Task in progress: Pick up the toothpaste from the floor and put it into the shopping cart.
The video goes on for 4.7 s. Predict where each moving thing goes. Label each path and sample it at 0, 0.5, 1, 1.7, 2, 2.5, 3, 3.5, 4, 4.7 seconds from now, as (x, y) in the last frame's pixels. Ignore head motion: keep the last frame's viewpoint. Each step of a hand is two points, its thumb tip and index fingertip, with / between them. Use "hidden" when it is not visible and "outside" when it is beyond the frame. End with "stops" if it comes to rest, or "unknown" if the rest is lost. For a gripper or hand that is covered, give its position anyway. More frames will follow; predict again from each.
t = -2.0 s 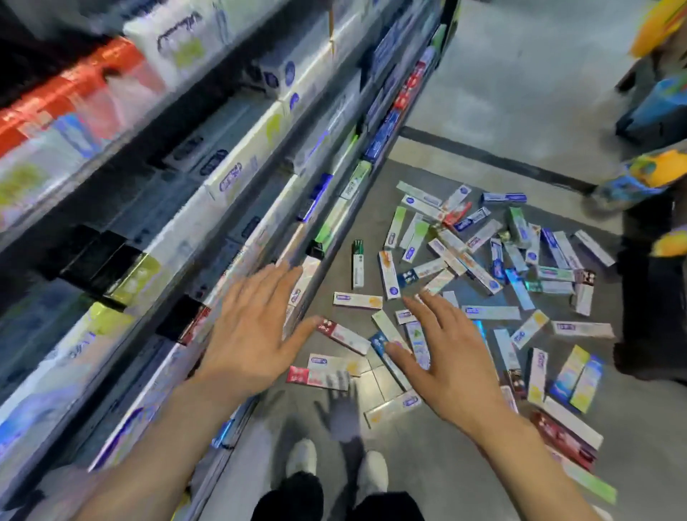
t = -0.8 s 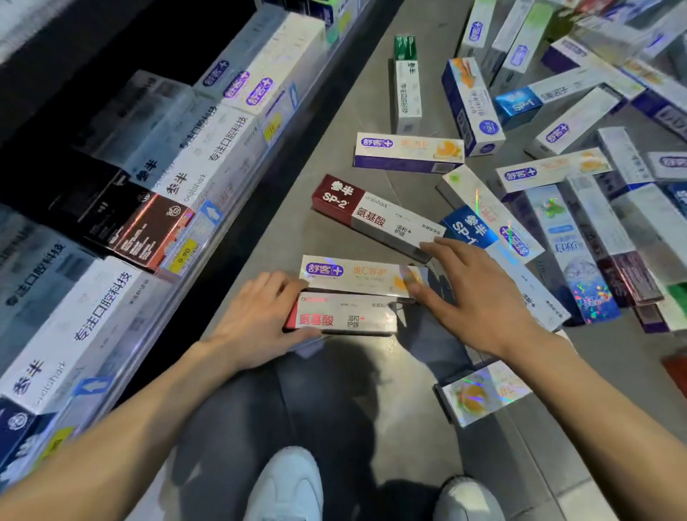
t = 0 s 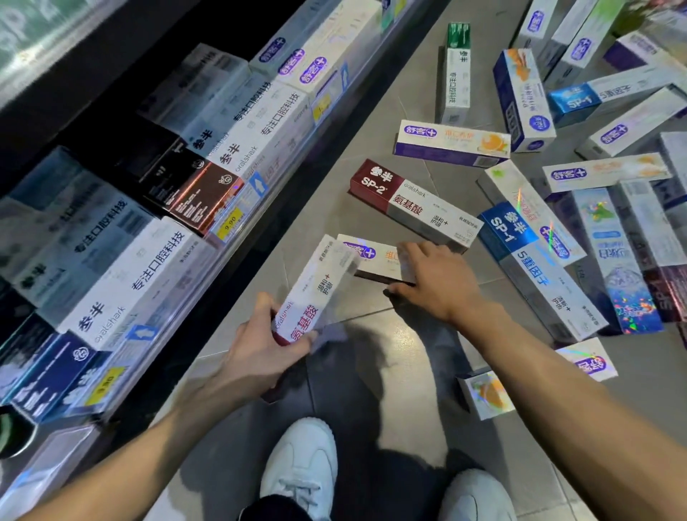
pink and white SP-2 toothpaste box: (309, 301) (327, 271) hidden hidden hidden hidden hidden hidden hidden hidden
white and purple toothpaste box with orange picture: (386, 261) (404, 245) hidden hidden hidden hidden hidden hidden hidden hidden
left hand: (315, 335)/(282, 323) (355, 262)/(323, 241) unknown
right hand: (387, 286)/(401, 247) (383, 248)/(421, 238) unknown

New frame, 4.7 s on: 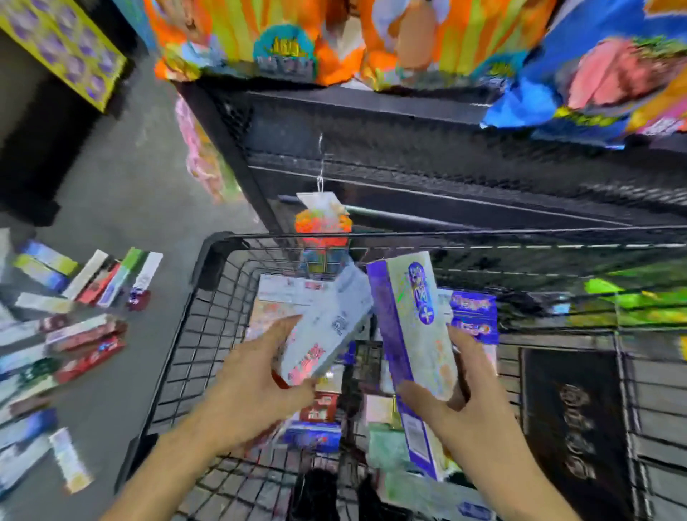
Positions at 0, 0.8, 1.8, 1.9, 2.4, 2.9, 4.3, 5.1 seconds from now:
pink and white SP-2 toothpaste box: (317, 338) (321, 298) (314, 280) stops
white and purple toothpaste box with orange picture: (416, 360) (380, 376) (314, 331) (303, 321) (295, 306) (243, 318) stops
white and purple toothpaste box with orange picture: (70, 460) (70, 460) (70, 460) (70, 460) (70, 460) (70, 460) (70, 460) (14, 498)
left hand: (315, 385)/(320, 328) (313, 313)/(319, 275) (238, 314)/(233, 269) (232, 308)/(228, 264) (219, 310)/(224, 259) (143, 290)/(145, 262) (8, 492)/(1, 492) (33, 487)/(17, 508)
right hand: (394, 389)/(418, 335) (364, 418)/(376, 363) (323, 358)/(327, 320) (320, 350)/(320, 312) (312, 328)/(306, 297) (216, 283)/(217, 251) outside (13, 460)/(4, 449)

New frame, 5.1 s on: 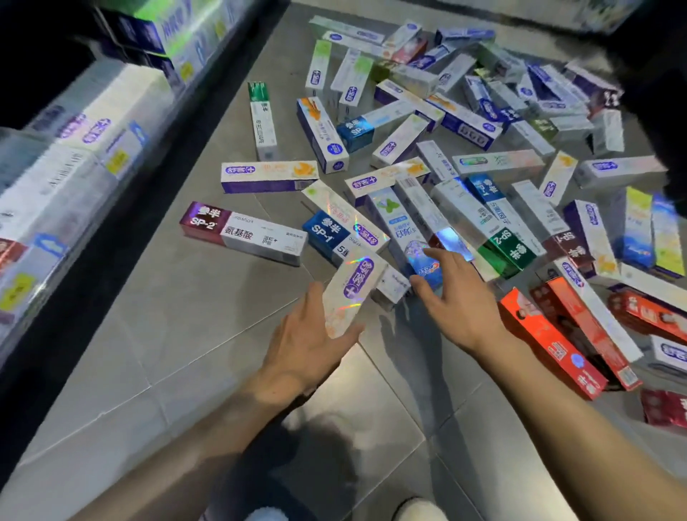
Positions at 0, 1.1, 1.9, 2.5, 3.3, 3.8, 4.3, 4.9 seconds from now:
white and purple toothpaste box with orange picture: (349, 295) (280, 252) hidden hidden hidden hidden hidden hidden
blue and white SP-1 toothpaste box: (346, 249) (354, 216) hidden hidden hidden hidden hidden hidden
left hand: (366, 324)/(329, 304) (294, 222)/(271, 231) unknown
right hand: (414, 278)/(427, 255) (340, 248)/(375, 228) unknown

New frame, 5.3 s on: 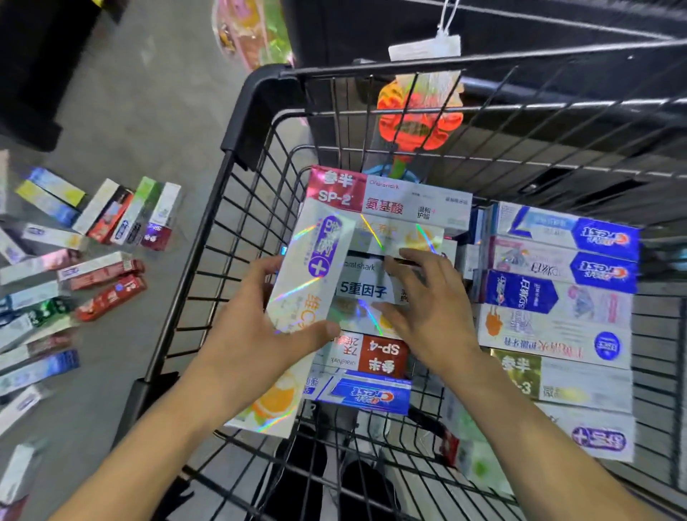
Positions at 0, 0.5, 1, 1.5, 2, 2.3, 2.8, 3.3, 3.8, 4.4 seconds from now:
white and purple toothpaste box with orange picture: (295, 317) (293, 315) (343, 349) (358, 323) (353, 324) (353, 324) hidden hidden hidden hidden
left hand: (343, 335)/(303, 269) (330, 319)/(299, 263) (356, 390)/(344, 315) (338, 350)/(350, 301) (356, 318)/(337, 256) (285, 258)/(261, 178) outside outside outside (19, 472)/(2, 477)
right hand: (381, 302)/(396, 262) (383, 298)/(400, 259) (413, 294)/(428, 257) (418, 304)/(431, 264) (404, 306)/(419, 256) (344, 248)/(367, 181) outside outside outside (1, 438)/outside

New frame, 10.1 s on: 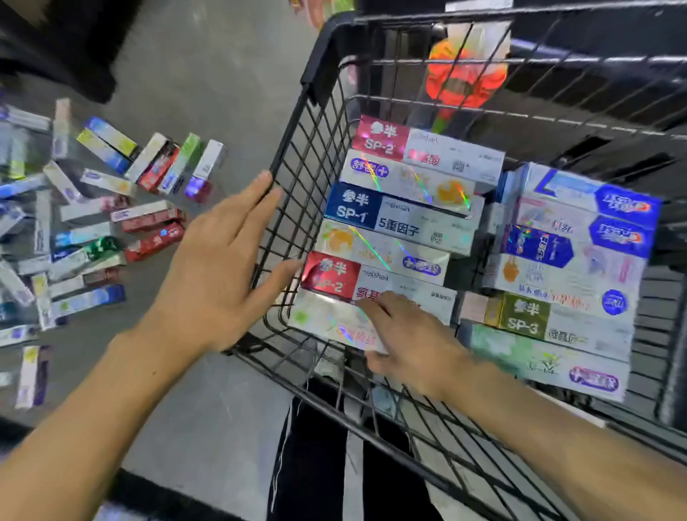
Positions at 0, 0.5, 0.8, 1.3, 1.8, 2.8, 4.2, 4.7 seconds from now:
pearly white toothpaste box with green mark: (349, 325) (337, 325) (340, 322) (326, 360) hidden hidden hidden hidden
left hand: (294, 261)/(273, 190) (293, 256)/(272, 189) (293, 258)/(273, 187) (223, 214)/(205, 141) unknown
right hand: (371, 353)/(361, 302) (379, 356)/(351, 310) (379, 355)/(368, 323) (357, 228)/(385, 172) unknown

